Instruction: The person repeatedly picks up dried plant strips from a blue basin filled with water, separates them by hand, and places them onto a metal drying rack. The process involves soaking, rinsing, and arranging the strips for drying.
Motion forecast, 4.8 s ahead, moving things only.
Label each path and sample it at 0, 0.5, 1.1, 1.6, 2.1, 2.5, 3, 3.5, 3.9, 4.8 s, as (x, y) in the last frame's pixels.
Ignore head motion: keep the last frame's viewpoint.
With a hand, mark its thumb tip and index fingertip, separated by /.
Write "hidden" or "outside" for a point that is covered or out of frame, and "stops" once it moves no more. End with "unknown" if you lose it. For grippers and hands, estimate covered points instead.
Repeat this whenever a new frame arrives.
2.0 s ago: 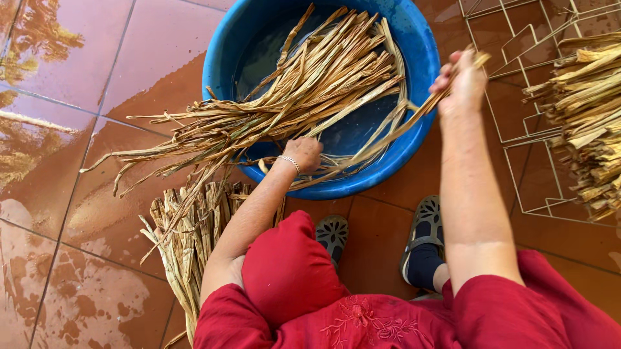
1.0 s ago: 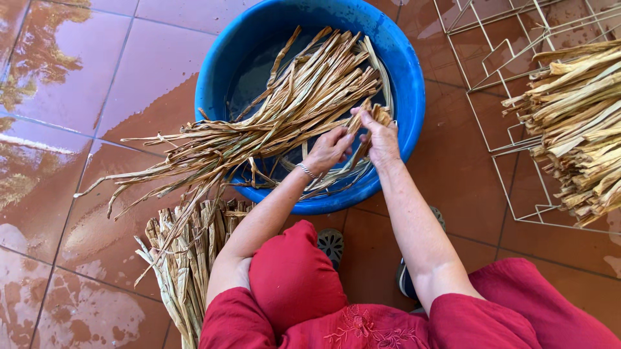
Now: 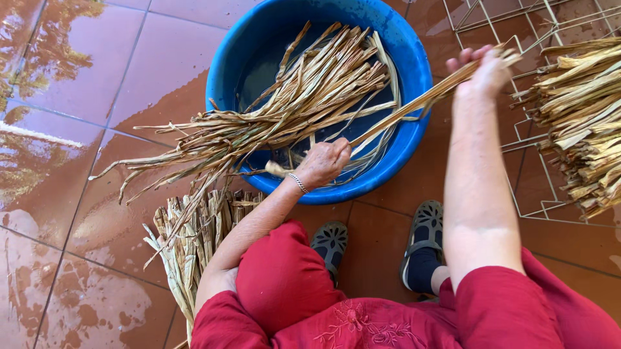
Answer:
small bunch of dried plant strips: (412, 107) (407, 120) (373, 155) (367, 150) (366, 146) (364, 144) (354, 145) (372, 118) (397, 104) (433, 97)
left hand: (346, 148)/(344, 151) (303, 160)/(310, 156) (345, 147)/(345, 144) (350, 135)/(352, 130) (342, 143)/(345, 141) (343, 146)/(345, 139) (352, 126)/(350, 125) (362, 123)/(357, 127) (361, 133)/(357, 135) (331, 149)/(328, 151)
right hand: (498, 47)/(488, 49) (466, 59)/(458, 64) (379, 112)/(382, 110) (382, 103)/(379, 104) (370, 112)/(369, 107) (369, 113)/(370, 104) (359, 107)/(349, 108) (389, 79)/(381, 83) (450, 41)/(441, 44) (557, 15)/(545, 15)

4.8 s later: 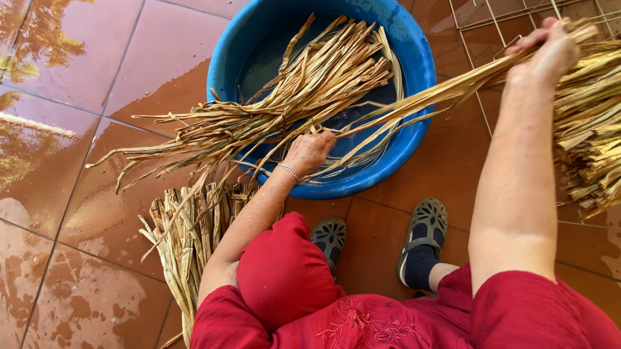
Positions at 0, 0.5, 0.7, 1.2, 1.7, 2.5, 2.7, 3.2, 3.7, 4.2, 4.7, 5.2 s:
small bunch of dried plant strips: (437, 95) (371, 127) (356, 151) (358, 152) (360, 145) (401, 107) (423, 99) (416, 112) (389, 131) (359, 151) (361, 150) (370, 149)
left hand: (332, 145)/(329, 147) (329, 126)/(331, 122) (332, 136)/(329, 126) (331, 138)/(332, 139) (355, 120)/(356, 125) (360, 136)/(358, 139) (349, 140)/(348, 143) (308, 148)/(308, 148) (364, 144)/(372, 134) (321, 152)/(324, 150) (342, 125)/(339, 126) (363, 129)/(367, 127)
right hand: (562, 17)/(550, 17) (417, 66)/(411, 67) (369, 103)/(369, 100) (363, 104)/(364, 106) (362, 109)/(358, 108) (466, 52)/(458, 53) (510, 42)/(507, 40) (469, 51)/(460, 61) (432, 74)/(423, 83) (366, 105)/(369, 101) (372, 104)/(372, 107) (389, 100)/(389, 98)

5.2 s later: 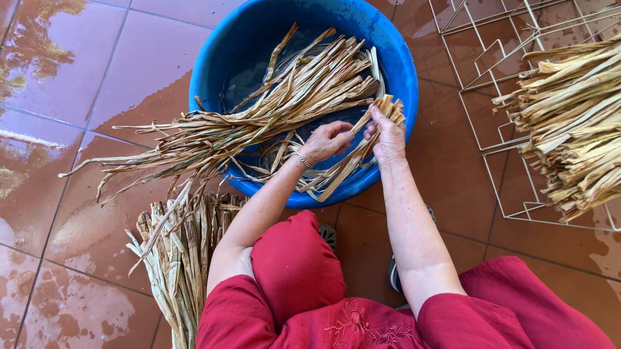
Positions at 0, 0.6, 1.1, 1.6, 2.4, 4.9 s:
small bunch of dried plant strips: (357, 155) (375, 129) (410, 120) (377, 159) (362, 145) hidden
left hand: (349, 135)/(353, 133) (350, 139)/(349, 143) (315, 155)/(315, 160) (341, 121)/(338, 115) (362, 110)/(367, 104) (308, 150)/(283, 64)
right hand: (374, 106)/(374, 104) (409, 86)/(402, 89) (489, 62)/(484, 61) (394, 109)/(398, 112) (370, 98)/(363, 98) unknown

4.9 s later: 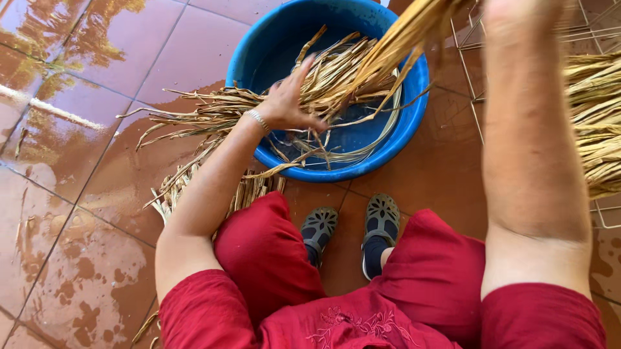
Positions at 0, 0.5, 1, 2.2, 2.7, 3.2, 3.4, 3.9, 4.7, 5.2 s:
small bunch of dried plant strips: hidden (385, 46) (405, 80) (390, 86) (520, 101) outside outside outside hidden hidden
left hand: (323, 133)/(312, 54) (359, 87)/(356, 80) (344, 138)/(337, 105) (322, 140)/(317, 124) (281, 131)/(277, 120) (286, 154)/(286, 145) (284, 162)/(283, 151) (295, 169)/(296, 159) (303, 141)/(296, 86) (288, 134)/(283, 109)

